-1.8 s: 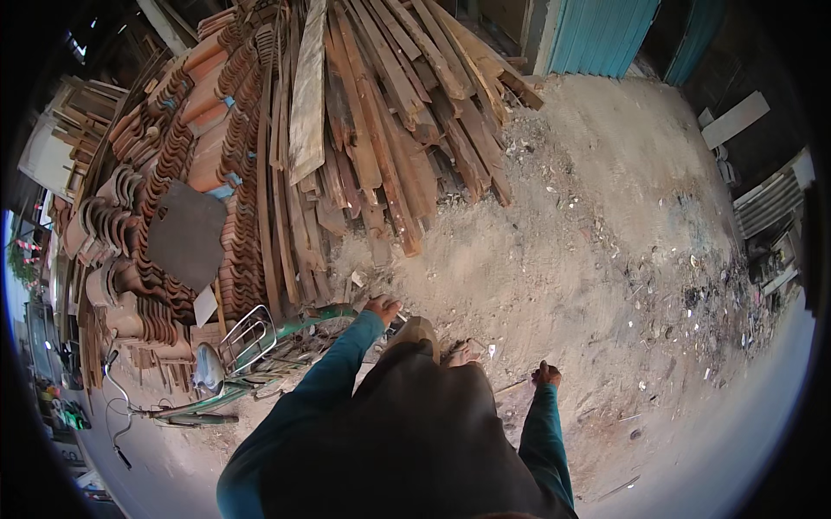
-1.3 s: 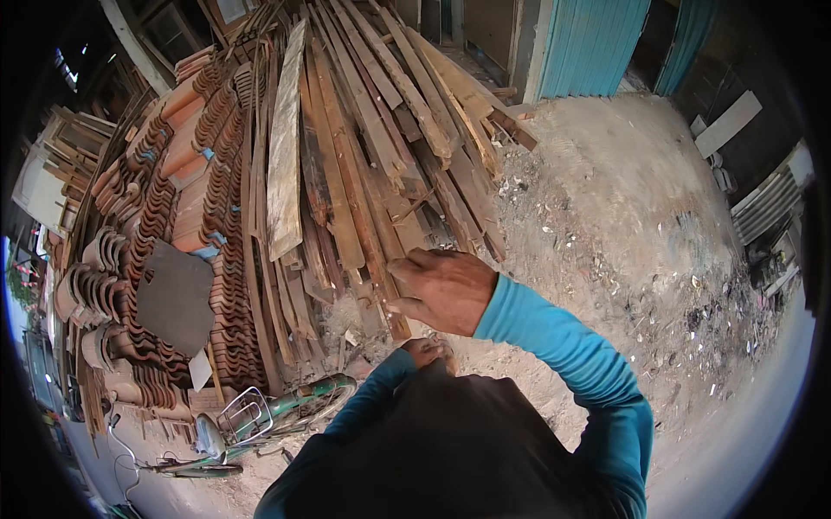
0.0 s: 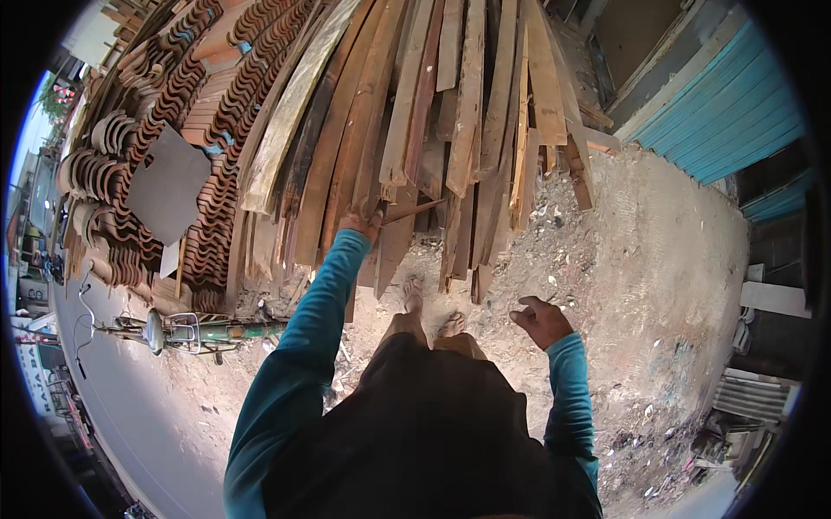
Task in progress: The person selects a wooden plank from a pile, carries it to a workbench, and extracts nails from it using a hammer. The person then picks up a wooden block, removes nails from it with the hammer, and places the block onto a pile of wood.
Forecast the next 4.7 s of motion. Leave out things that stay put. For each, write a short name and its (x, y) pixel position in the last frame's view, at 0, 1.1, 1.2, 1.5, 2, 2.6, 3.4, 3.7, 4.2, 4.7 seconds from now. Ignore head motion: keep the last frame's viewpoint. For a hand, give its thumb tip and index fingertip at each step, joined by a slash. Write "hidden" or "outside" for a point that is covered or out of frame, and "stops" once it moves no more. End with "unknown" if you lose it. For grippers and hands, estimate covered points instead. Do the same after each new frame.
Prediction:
wide grey-tan plank: (406, 91) (388, 43) (388, 41) (395, 36) (378, 25) (371, 27) outside (349, 1) outside outside
narrow dark red plank: (426, 84) (426, 84) (426, 84) (426, 84) (387, 19) (386, 27) outside outside stops
long rough tan batten: (469, 97) (469, 97) (469, 97) (469, 97) (469, 97) (469, 97) (469, 97) (469, 97) (468, 66) (476, 46)
short pale brown plank: (451, 45) (451, 45) (451, 45) (451, 45) (451, 45) (451, 45) (451, 45) (451, 45) (451, 45) (438, 13)
left hand: (381, 214)/(361, 196) (371, 155)/(346, 108) (374, 152)/(350, 107) (378, 153)/(354, 107) (355, 139)/(336, 91) (353, 138)/(336, 93) (346, 6)/outside (333, 70)/(326, 63) (411, 79)/(394, 58) (444, 74)/(420, 62)
right hand: (511, 316)/(521, 302) (441, 231)/(450, 226) (433, 211)/(444, 204) (372, 114)/(408, 117) (354, 104)/(384, 99) (347, 105)/(383, 100) outside (402, 50)/(422, 53) (429, 143)/(472, 128) (462, 134)/(494, 125)

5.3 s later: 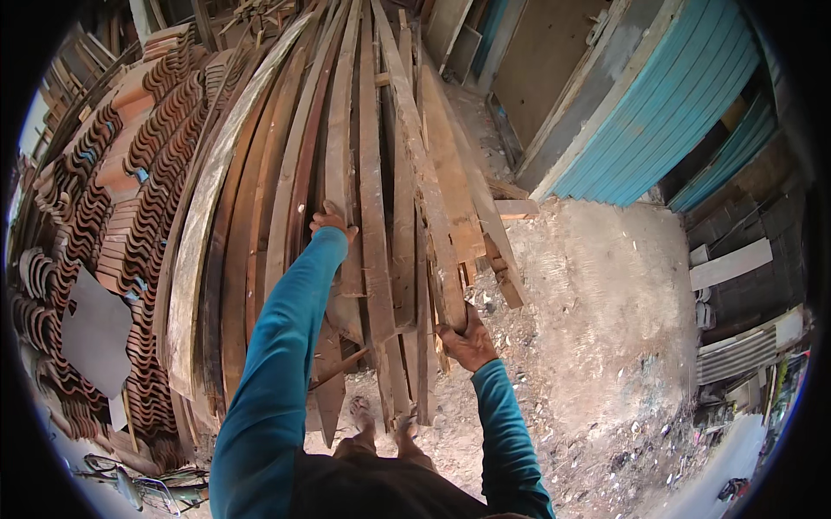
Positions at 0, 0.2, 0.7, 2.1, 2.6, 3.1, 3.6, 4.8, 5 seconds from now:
long orange-brown plank with nails: (266, 179) (266, 179) (266, 179) (263, 346) (255, 372) (309, 469) outside hidden hidden
long rough tan batten: (423, 162) (435, 162) (434, 160) (426, 239) (426, 239) (426, 239) hidden hidden hidden
short pale brown plank: (339, 119) (340, 108) (343, 105) (346, 192) (346, 192) (346, 192) hidden hidden hidden
left hand: (356, 230)/(321, 205) (350, 211)/(318, 196) (318, 200)/(325, 212) (296, 459)/(285, 462) (290, 504)/(278, 507) outside outside outside outside
right hand: (441, 328)/(457, 309) (453, 324)/(467, 306) (446, 330)/(468, 306) (409, 440)/(420, 423) (442, 459)/(448, 443) (357, 466)/(354, 451) outside/(326, 512) unknown

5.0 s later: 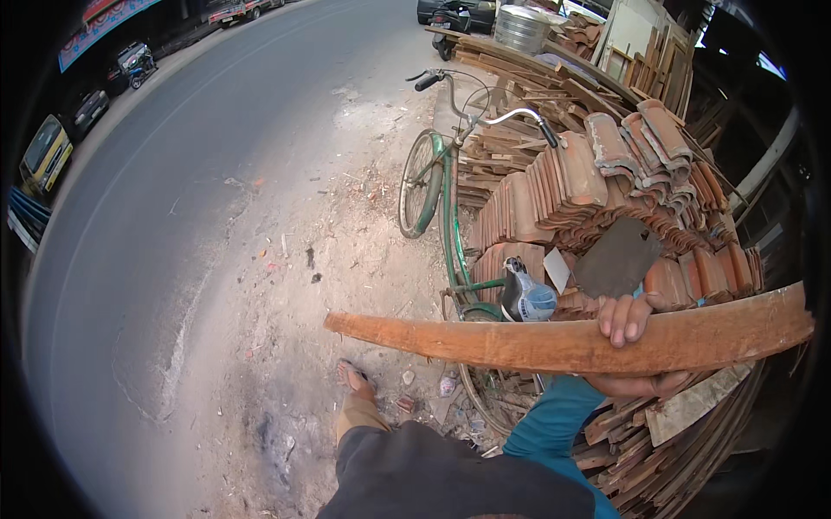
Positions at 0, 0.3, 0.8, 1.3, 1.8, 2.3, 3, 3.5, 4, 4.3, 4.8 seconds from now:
long orange-brown plank with nails: (571, 348) (484, 208) (400, 86) (378, 34) (392, 25) (403, 7) (426, 6) (457, 5) (480, 3) (491, 0) (539, 37)
left hand: (339, 473)/(342, 477) (278, 327)/(277, 331) (271, 211)/(272, 215) (269, 151)/(270, 155) (289, 62)/(289, 65) (327, 54)/(324, 58) (382, 25)/(381, 27) (397, 22)/(396, 21) (442, 19)/(441, 19) (473, 22)/(471, 22) (493, 28)/(492, 28)
right hand: (688, 385)/(666, 295) (482, 94)/(451, 61) (348, 1)/outside outside outside outside outside outside outside outside (519, 8)/(519, 12)

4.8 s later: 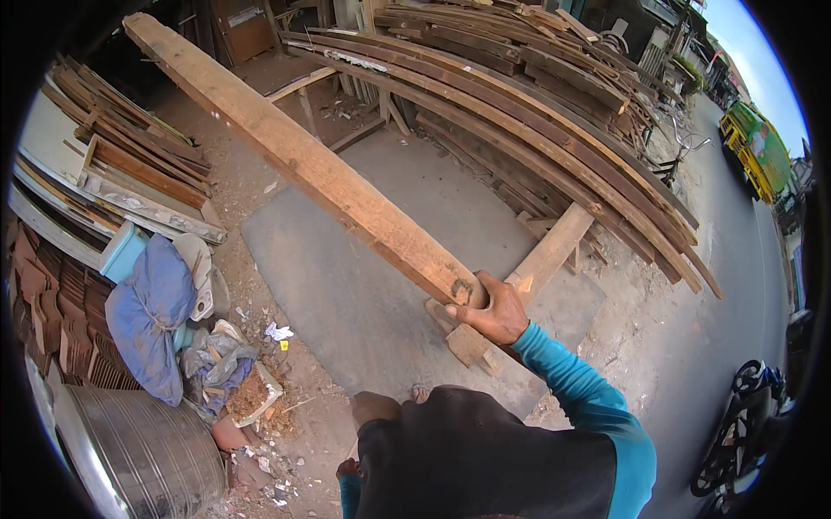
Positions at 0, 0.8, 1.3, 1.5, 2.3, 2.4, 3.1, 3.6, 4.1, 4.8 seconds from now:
long orange-brown plank with nails: (377, 221) (339, 164) (370, 110) (381, 113) (374, 105) (372, 103) (365, 94) (365, 94) (357, 105) (357, 110)
claw hammer: hidden hidden (280, 91) (280, 91) (280, 91) (280, 91) (285, 83) (339, 83) (340, 87) (333, 75)
left hand: (357, 460)/(356, 463) (267, 214)/(268, 219) (283, 177)/(282, 184) (279, 176)/(276, 180) (280, 59)/(275, 55) (278, 61)/(271, 57) (285, 50)/(284, 51) (309, 41)/(315, 36) (308, 51)/(317, 46) (303, 56)/(315, 53)
right hand: (450, 311)/(470, 289) (322, 159)/(346, 167) (368, 78)/(380, 91) (381, 81)/(389, 95) (383, 67)/(393, 68) (378, 65)/(387, 64) (317, 45)/(323, 52) (312, 33)/(315, 39) (315, 37)/(317, 41) (301, 31)/(304, 36)

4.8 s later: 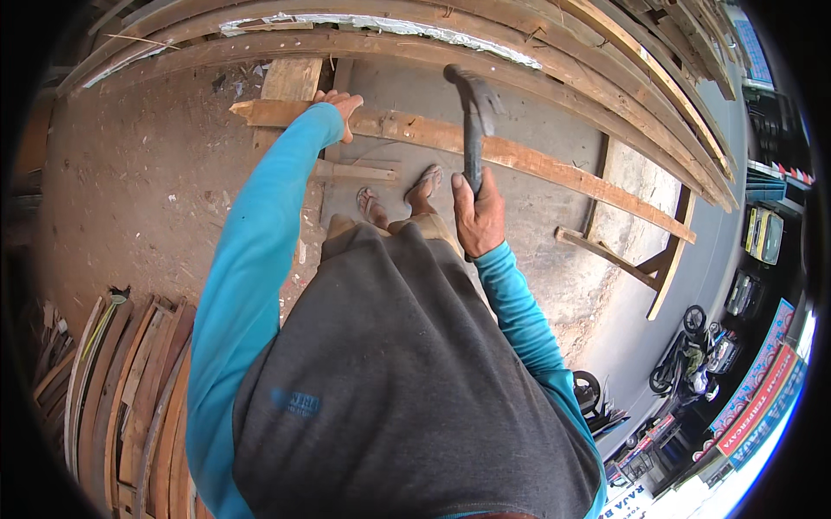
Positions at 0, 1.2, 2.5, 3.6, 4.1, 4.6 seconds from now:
long orange-brown plank with nails: (487, 148) (489, 153) (473, 162) (456, 171) (459, 173) (474, 177)
claw hammer: (473, 149) (452, 174) (505, 172) (627, 170) (512, 157) (440, 211)
left hand: (342, 140)/(355, 104) (348, 141)/(365, 108) (353, 154)/(355, 120) (341, 159)/(350, 149) (342, 155)/(350, 148) (342, 148)/(348, 143)
right hand: (457, 183)/(466, 185) (446, 204)/(459, 208) (477, 213)/(482, 221) (492, 221)/(483, 212) (454, 231)/(465, 230) (426, 252)/(441, 245)

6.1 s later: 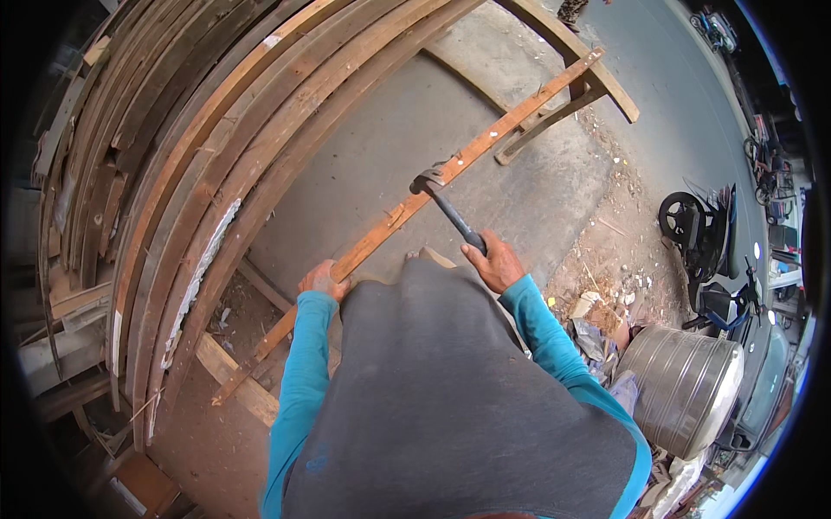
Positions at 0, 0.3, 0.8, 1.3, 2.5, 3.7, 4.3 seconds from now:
long orange-brown plank with nails: (405, 210) (419, 197) (411, 211) (381, 252) (358, 273) (369, 265) (374, 247)
claw hammer: (453, 217) (432, 240) (420, 247) (419, 277) (416, 274) (492, 261) (424, 268)
left hand: (349, 280)/(333, 266) (342, 301)/(331, 277) (336, 309)/(329, 270) (342, 313)/(333, 272) (338, 314)/(332, 274) (342, 317)/(336, 276) (324, 318)/(322, 275)
right hand: (464, 250)/(478, 246) (447, 271)/(458, 264) (430, 280)/(441, 274) (429, 304)/(445, 300) (417, 305)/(433, 304) (439, 304)/(447, 300) (426, 301)/(444, 298)

